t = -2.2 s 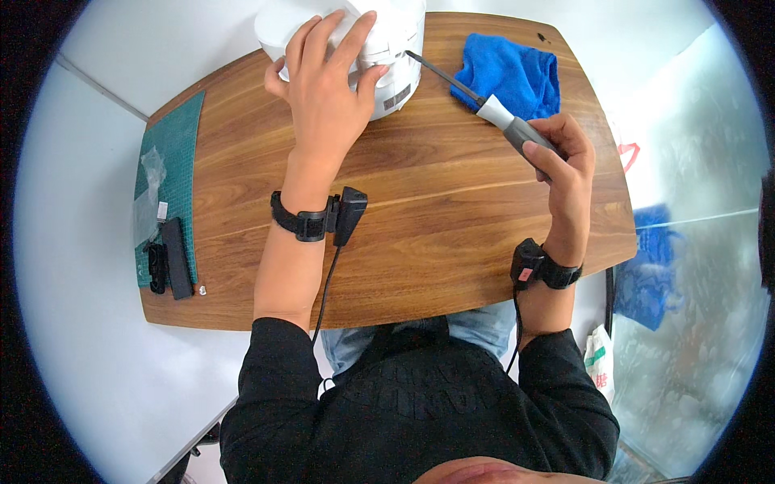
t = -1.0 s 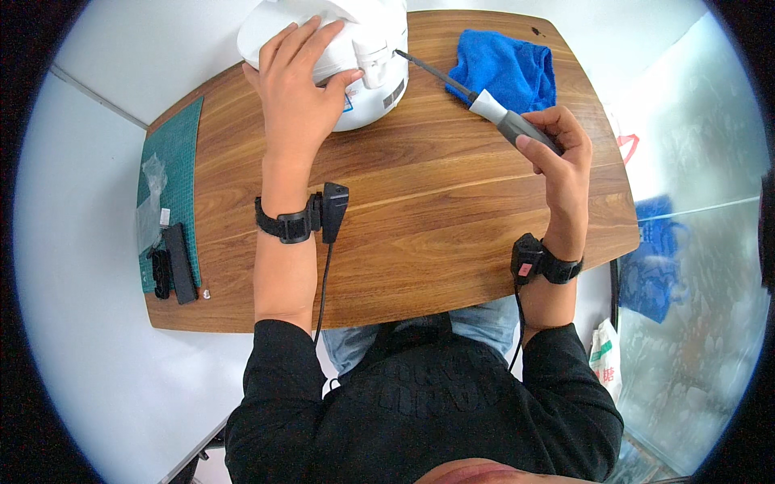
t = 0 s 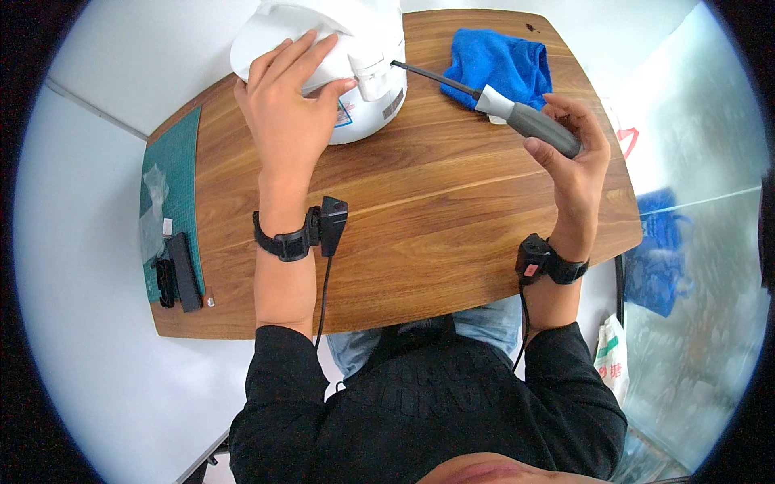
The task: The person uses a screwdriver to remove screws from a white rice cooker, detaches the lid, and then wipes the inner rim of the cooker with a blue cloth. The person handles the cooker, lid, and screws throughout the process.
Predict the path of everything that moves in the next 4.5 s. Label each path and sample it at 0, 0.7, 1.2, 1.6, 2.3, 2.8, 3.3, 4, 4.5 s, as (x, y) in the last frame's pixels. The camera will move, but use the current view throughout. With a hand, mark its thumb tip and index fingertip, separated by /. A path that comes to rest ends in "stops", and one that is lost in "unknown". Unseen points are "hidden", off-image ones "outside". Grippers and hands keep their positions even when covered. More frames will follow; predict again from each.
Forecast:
white rice cooker body: (358, 99) (354, 93) (354, 92) (354, 92) (359, 85) stops
gray-handled screwdriver: (498, 105) (496, 78) (493, 75) stops
left hand: (346, 81)/(334, 41) (352, 71)/(338, 39) (344, 71)/(333, 35) (348, 72)/(333, 38) (366, 78)/(346, 31) stops
right hand: (521, 135)/(543, 104) (544, 76)/(538, 72) (553, 86)/(546, 72) (559, 81)/(545, 74) (559, 76)/(547, 68) (558, 76)/(544, 67) (547, 78)/(534, 73) (561, 76)/(542, 71) (559, 77)/(542, 71)

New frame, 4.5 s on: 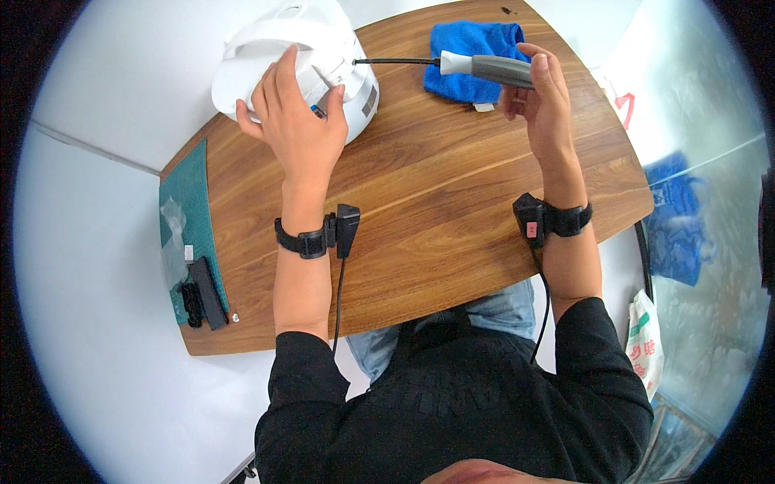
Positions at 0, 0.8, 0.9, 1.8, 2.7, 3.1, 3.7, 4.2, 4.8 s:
white rice cooker body: (341, 97) (339, 101) (340, 101) (310, 93) (310, 93) (310, 93) (310, 93) (335, 86) (342, 102)
gray-handled screwdriver: (458, 63) (453, 70) (452, 71) (529, 64) (571, 61) (574, 62) (548, 30) (434, 53) (428, 64)
small metal screw: (354, 62) (355, 62) (356, 62) (418, 57) hidden hidden hidden (573, 120) (573, 120)
left hand: (340, 89)/(307, 49) (346, 64)/(353, 52) (345, 62)/(353, 54) (409, 63)/(404, 54) (563, 92)/(562, 104) (563, 100)/(562, 110) (432, 126)/(434, 105) (350, 90)/(305, 37) (330, 118)/(303, 61)
right hand: (524, 52)/(511, 50) (516, 52)/(503, 54) (509, 54)/(499, 60) (586, 56)/(571, 67) (594, 85)/(580, 91) (597, 90)/(581, 98) (578, 67)/(557, 66) (441, 88)/(422, 91) (440, 97)/(426, 101)

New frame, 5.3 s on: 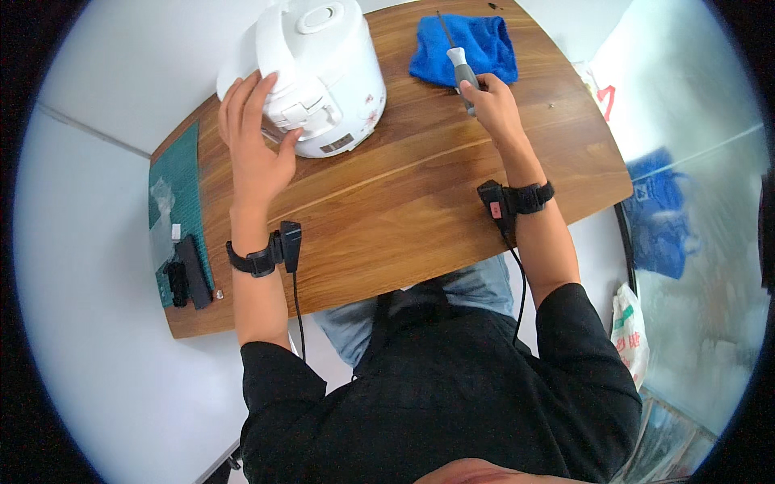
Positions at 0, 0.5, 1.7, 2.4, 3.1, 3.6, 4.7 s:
gray-handled screwdriver: (458, 57) (470, 76) (464, 71) stops
white plastic hinge cover: (315, 121) (315, 121) (321, 123) (320, 118) (310, 140) (317, 142) (469, 80)
left hand: (297, 126)/(277, 74) (303, 125)/(261, 83) (302, 127)/(288, 125) (300, 131)/(292, 129) (289, 146)/(284, 137) (286, 154)/(287, 142) (385, 166)/(384, 143)
right hand: (459, 82)/(468, 84) (469, 99)/(489, 88) (346, 114)/(353, 96) (348, 111)/(355, 99) (345, 129)/(347, 116) (353, 129)/(353, 118) (485, 98)/(497, 92)

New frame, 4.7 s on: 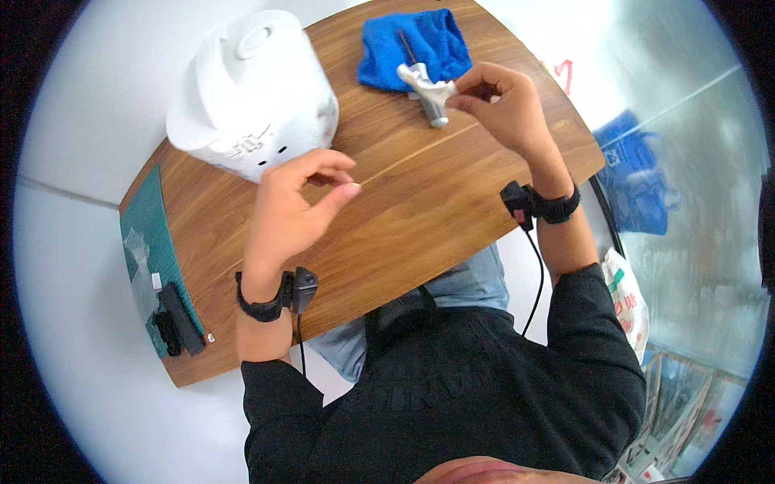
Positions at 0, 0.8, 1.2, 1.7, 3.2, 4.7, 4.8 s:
white rice cooker body: (281, 123) (281, 123) (281, 123) (283, 134) (281, 139) (281, 145) (283, 147)
white rice cooker lid: (230, 79) (230, 79) (230, 79) (234, 89) (230, 94) (235, 99) (236, 99)
white plastic hinge cover: (426, 85) (479, 60) (489, 64) stops
left hand: (353, 187)/(349, 164) (448, 150)/(447, 113) (290, 160)/(289, 149) (272, 144)/(191, 112) (235, 152)/(179, 134) (216, 162)/(176, 130) (215, 161)/(171, 131)
right hand: (445, 100)/(455, 92) (483, 69)/(483, 66) (361, 95)/(364, 41) (316, 78)/(308, 10) (308, 87)/(305, 20) (322, 81)/(309, 18) (324, 80)/(305, 24)

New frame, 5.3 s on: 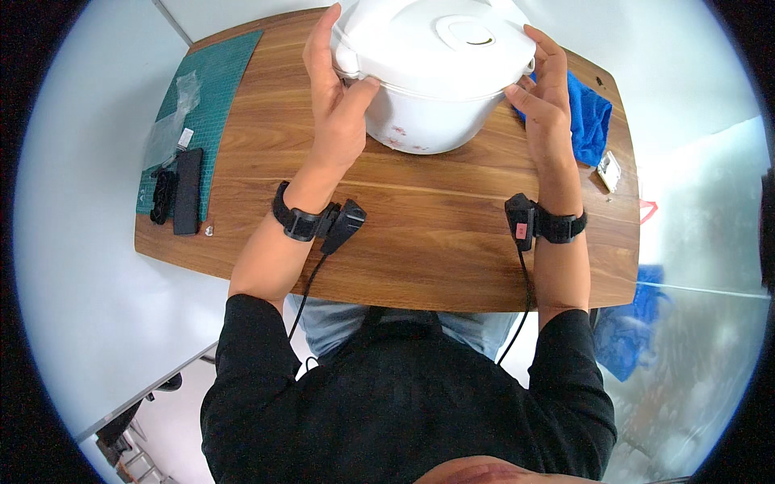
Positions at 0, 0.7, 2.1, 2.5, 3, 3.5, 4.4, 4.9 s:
white rice cooker body: (429, 109) (428, 109) (429, 111) (421, 109) (429, 110) (416, 115) (414, 117) (411, 119)
left hand: (371, 78)/(334, 5) (364, 75)/(336, 5) (335, 64)/(343, 3) (338, 58)/(324, 3) (421, 103)/(324, 1) (393, 99)/outside (386, 96)/(314, 3) (388, 111)/outside
right hand: (508, 87)/(526, 26) (507, 86)/(521, 28) (506, 90)/(523, 40) (503, 79)/(529, 24) (496, 82)/(525, 21) (488, 86)/(514, 22) (496, 82)/(513, 10) (499, 74)/(518, 18)

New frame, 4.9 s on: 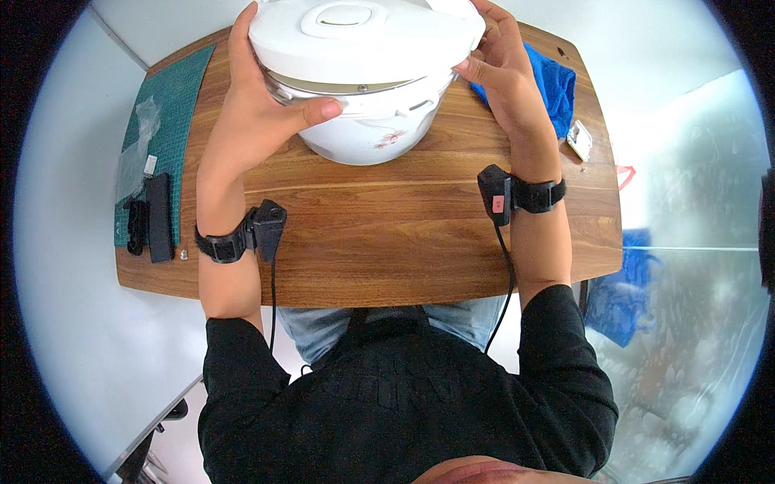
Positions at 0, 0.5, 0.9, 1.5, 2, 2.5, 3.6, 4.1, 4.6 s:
white rice cooker body: (363, 114) (363, 117) (363, 116) (360, 69) (360, 69) (360, 69) (360, 69) (376, 60) (384, 67)
white rice cooker lid: (366, 34) (368, 39) (373, 38) (251, 18) (138, 124) (215, 143) (191, 150) stops
left hand: (336, 109)/(254, 7) (329, 107)/outside (320, 111)/outside (159, 159)/(160, 35) (91, 199)/(134, 167) (177, 191)/(172, 163) (287, 145)/(254, 64) (340, 130)/(328, 65) (351, 141)/(340, 83)
right hand: (447, 55)/outside (443, 66)/outside (444, 76)/outside (348, 10)/outside (182, 100)/(171, 40) (247, 123)/(249, 106) (383, 206)/(353, 165) (517, 148)/(545, 138) (524, 137)/(541, 128)

